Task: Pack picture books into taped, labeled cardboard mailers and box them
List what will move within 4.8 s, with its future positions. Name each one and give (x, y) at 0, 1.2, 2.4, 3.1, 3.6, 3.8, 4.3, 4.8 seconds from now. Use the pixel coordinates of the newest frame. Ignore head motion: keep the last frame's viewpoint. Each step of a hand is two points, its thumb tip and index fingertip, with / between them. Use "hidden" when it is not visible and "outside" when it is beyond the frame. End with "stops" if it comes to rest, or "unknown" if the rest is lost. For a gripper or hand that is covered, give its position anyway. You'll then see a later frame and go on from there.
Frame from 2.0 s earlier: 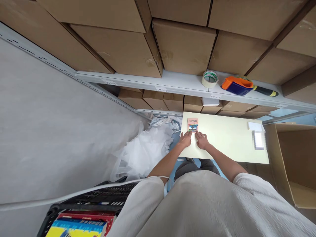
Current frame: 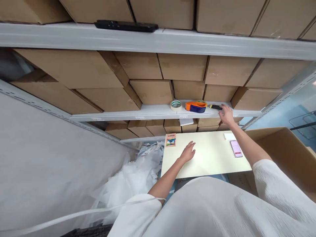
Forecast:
black and yellow utility knife: (216, 107) (229, 151) (231, 154) stops
orange and blue tape dispenser: (196, 107) (196, 107) (195, 106) (211, 123) (220, 144) stops
left hand: (194, 150)/(195, 143) (208, 160)/(210, 156) (195, 156)/(197, 151) (200, 156)/(202, 153) (202, 164)/(205, 160) (202, 165)/(204, 161) (202, 163)/(204, 160) (197, 160)/(199, 156)
right hand: (220, 112)/(219, 106) (229, 156)/(229, 155) (200, 108)/(199, 104) (213, 130)/(213, 128) (219, 149)/(220, 148) (219, 150)/(219, 149) (218, 149)/(219, 147) (212, 146)/(210, 146)

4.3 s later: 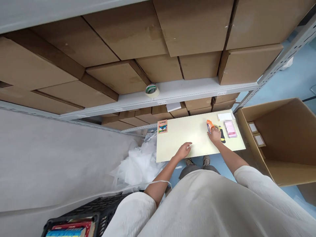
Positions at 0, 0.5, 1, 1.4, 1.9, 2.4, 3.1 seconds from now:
left hand: (190, 148)/(193, 144) (184, 145)/(187, 141) (161, 162)/(160, 155) (142, 176)/(141, 170) (136, 176)/(132, 170) (138, 169)/(135, 168) (143, 170)/(139, 169)
right hand: (209, 132)/(210, 130) (200, 130)/(199, 130) (171, 143)/(171, 143) (151, 158)/(152, 157) (138, 160)/(139, 162) (134, 161)/(134, 162) (138, 167)/(136, 167)

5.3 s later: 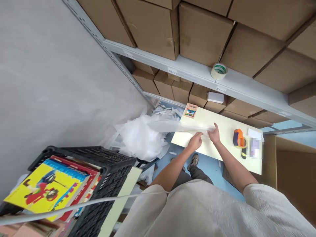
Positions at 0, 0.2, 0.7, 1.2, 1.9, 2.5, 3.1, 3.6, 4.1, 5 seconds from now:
small pink picture book: (191, 111) (191, 111) (191, 111) (191, 111) (191, 111) (190, 111) (190, 111) (211, 116) (206, 133) (207, 134)
white foam wrapping sheet: (182, 126) (186, 127) (194, 128) (192, 129) (192, 132) (190, 130) (190, 132) (192, 129) (195, 131) (199, 132)
left hand: (199, 139)/(204, 135) (197, 134)/(200, 131) (194, 135)/(196, 127) (186, 129)/(190, 127) (188, 136)/(192, 130) (187, 138)/(192, 130) (187, 138)/(191, 131) (187, 137)/(191, 131) (187, 137)/(191, 131) (199, 148)/(204, 138)
right hand: (207, 131)/(212, 123) (214, 130)/(216, 124) (219, 132)/(221, 125) (205, 139)/(202, 139) (203, 140)/(204, 134) (191, 117)/(193, 118) (194, 117)/(195, 117) (216, 123)/(216, 125) (207, 140)/(208, 141) (216, 143)/(219, 141)

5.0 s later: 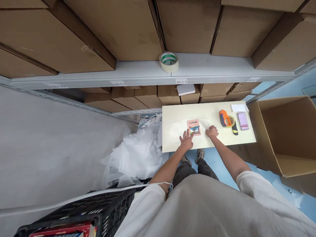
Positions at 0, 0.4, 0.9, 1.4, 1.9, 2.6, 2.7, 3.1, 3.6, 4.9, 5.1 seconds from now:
small pink picture book: (194, 128) (194, 127) (195, 126) (195, 126) (188, 126) (185, 129) (187, 128) (202, 127) (194, 128) stops
white foam wrapping sheet: (187, 129) (187, 128) (189, 128) (189, 128) (185, 127) (183, 129) (185, 129) (199, 127) (192, 128) stops
left hand: (192, 144)/(194, 132) (191, 144)/(195, 132) (192, 140)/(195, 131) (190, 140)/(195, 131) (187, 127)/(188, 128) (181, 133)/(180, 127) (183, 133)/(182, 127) (199, 133)/(198, 128) (188, 129)/(189, 128) (186, 133)/(188, 131) (181, 132)/(183, 130)
right hand: (207, 131)/(209, 128) (199, 131)/(198, 127) (200, 130)/(198, 128) (199, 130)/(200, 129) (189, 132)/(189, 129) (191, 131)/(191, 128) (192, 131)/(193, 127) (205, 128)/(206, 126) (199, 126)/(198, 127) stops

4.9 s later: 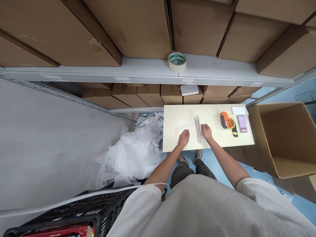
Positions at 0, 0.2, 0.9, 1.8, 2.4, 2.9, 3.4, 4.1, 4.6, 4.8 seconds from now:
black and yellow utility knife: (235, 130) (235, 130) (235, 130) (235, 128) (223, 122) (192, 128) (180, 124) (182, 138) (182, 146) (185, 141)
left hand: (188, 133)/(190, 131) (182, 132)/(184, 130) (188, 137)/(188, 130) (206, 138)/(210, 136) (197, 138)/(201, 135) (177, 142)/(179, 138) (172, 143)/(174, 138) stops
right hand: (202, 124)/(201, 127) (201, 124)/(199, 127) (217, 131)/(216, 131) (233, 131)/(234, 129) (223, 126)/(221, 125) (191, 129)/(193, 132) (180, 126)/(182, 127) (183, 140)/(184, 140) (184, 148)/(185, 150) (186, 143)/(188, 146)

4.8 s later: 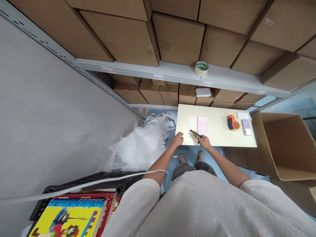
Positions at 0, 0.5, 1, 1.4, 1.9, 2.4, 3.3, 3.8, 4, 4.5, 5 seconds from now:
small pink picture book: (203, 126) (203, 126) (203, 126) (203, 126) (203, 126) (202, 126) (201, 126) (191, 126) (191, 126) (189, 125) (183, 114)
black and yellow utility knife: (196, 134) (213, 126) (248, 85) (240, 78) (246, 78) stops
white foam wrapping sheet: (201, 126) (201, 126) (201, 126) (201, 126) (201, 126) (201, 126) (200, 126) (191, 125) (191, 126) (189, 125) (183, 113)
left hand: (182, 138)/(184, 135) (192, 134)/(194, 131) (203, 128)/(204, 125) (204, 129)/(204, 126) (201, 130)/(202, 127) (189, 131)/(191, 127) (188, 134)/(191, 129) (187, 128)/(187, 126) (186, 130)/(186, 126) (185, 131)/(186, 126) (184, 127)/(183, 121)
right hand: (197, 136)/(198, 139) (214, 128)/(214, 131) (248, 91)/(247, 85) (246, 82)/(243, 78) (239, 91)/(234, 88) (207, 130)/(205, 126) (203, 129)/(205, 127) (196, 124)/(197, 127) (196, 129)/(197, 128) (194, 127)/(194, 127) (188, 117)/(188, 116)

